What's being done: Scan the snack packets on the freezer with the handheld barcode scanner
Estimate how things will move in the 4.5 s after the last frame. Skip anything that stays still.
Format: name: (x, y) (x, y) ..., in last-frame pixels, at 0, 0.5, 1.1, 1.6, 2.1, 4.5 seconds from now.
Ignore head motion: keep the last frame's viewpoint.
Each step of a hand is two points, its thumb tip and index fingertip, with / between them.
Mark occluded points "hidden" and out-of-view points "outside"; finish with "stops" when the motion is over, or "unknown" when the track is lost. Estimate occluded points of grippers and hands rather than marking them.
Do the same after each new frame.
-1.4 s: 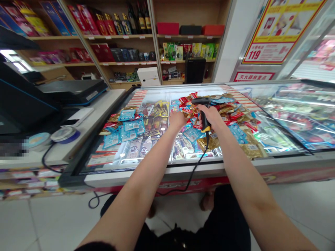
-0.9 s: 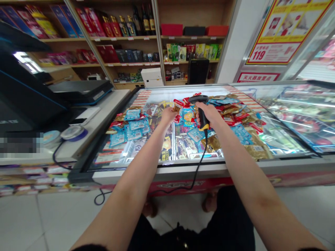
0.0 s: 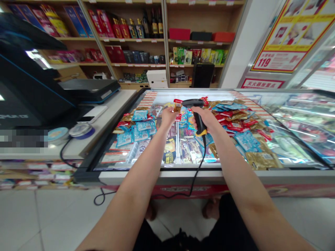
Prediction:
black and yellow barcode scanner: (197, 114) (197, 115) (197, 115) (190, 115) (182, 117) (220, 115)
red and gold snack packet: (177, 109) (178, 109) (178, 110) (170, 110) (139, 120) (138, 122)
left hand: (177, 113)/(176, 112) (177, 114)/(176, 112) (177, 114)/(177, 112) (171, 113)/(169, 110) (141, 117)/(134, 111) unknown
right hand: (191, 108)/(193, 114) (192, 109)/(194, 115) (192, 108)/(194, 115) (185, 108)/(187, 114) (176, 111)/(177, 116) (215, 108)/(215, 112)

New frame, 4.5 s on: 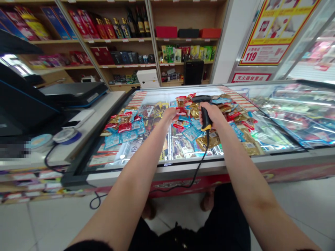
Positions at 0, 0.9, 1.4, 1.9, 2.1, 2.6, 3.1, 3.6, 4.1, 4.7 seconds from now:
black and yellow barcode scanner: (204, 110) (186, 108) (184, 111) (168, 111) (165, 115) (178, 113) (201, 111) (200, 112) (197, 113) (197, 115)
red and gold snack packet: hidden (170, 106) (167, 108) (131, 110) (127, 114) stops
right hand: (199, 104)/(200, 108) (181, 103)/(183, 108) (179, 106)/(181, 110) (163, 106)/(165, 110) (159, 111)/(161, 114) (172, 110)/(174, 113) (196, 106)/(198, 110) (194, 108)/(197, 112) (190, 112)/(195, 116) (190, 113)/(195, 116)

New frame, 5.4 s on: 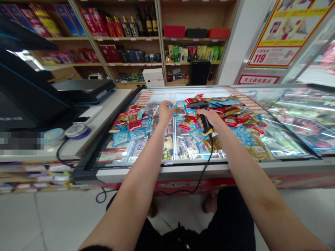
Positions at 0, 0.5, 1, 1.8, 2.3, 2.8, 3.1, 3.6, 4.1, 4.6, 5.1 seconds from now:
black and yellow barcode scanner: (203, 116) (184, 111) (190, 113) (208, 112) (208, 113) (207, 113) (206, 113) (204, 112) (204, 112) (187, 110) (188, 117)
light blue snack packet: (178, 109) (136, 111) (134, 114) (140, 113) (140, 113) (140, 113) (140, 113) (140, 113) (140, 113) hidden hidden
red and gold snack packet: hidden hidden hidden (192, 118) (186, 117) (185, 113) (184, 109) (183, 105) (178, 105) (132, 99) (137, 109)
left hand: (174, 108)/(172, 105) (128, 106)/(128, 106) (133, 107)/(131, 107) (194, 122)/(191, 109) (180, 123)/(188, 116) (182, 121)/(182, 114) (183, 112)/(182, 109) (182, 111)/(181, 108) (178, 110)/(176, 105) (135, 103)/(132, 96) (144, 107)/(140, 103)
right hand: (197, 111)/(199, 116) (179, 107)/(180, 110) (185, 109)/(187, 111) (202, 108)/(205, 111) (203, 107)/(205, 111) (202, 108)/(204, 112) (200, 107)/(203, 112) (198, 108)/(201, 113) (199, 107)/(201, 112) (182, 104)/(184, 109) (183, 112)/(184, 115)

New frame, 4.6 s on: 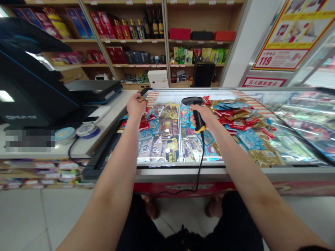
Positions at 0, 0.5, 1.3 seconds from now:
black and yellow barcode scanner: (196, 112) (196, 118) (280, 113)
red and gold snack packet: (142, 100) (147, 110) (150, 110)
left hand: (144, 104)/(141, 97) (152, 108)/(147, 104) (260, 145)/(261, 132)
right hand: (191, 106)/(193, 111) (191, 114)/(192, 117) (275, 101)/(272, 108)

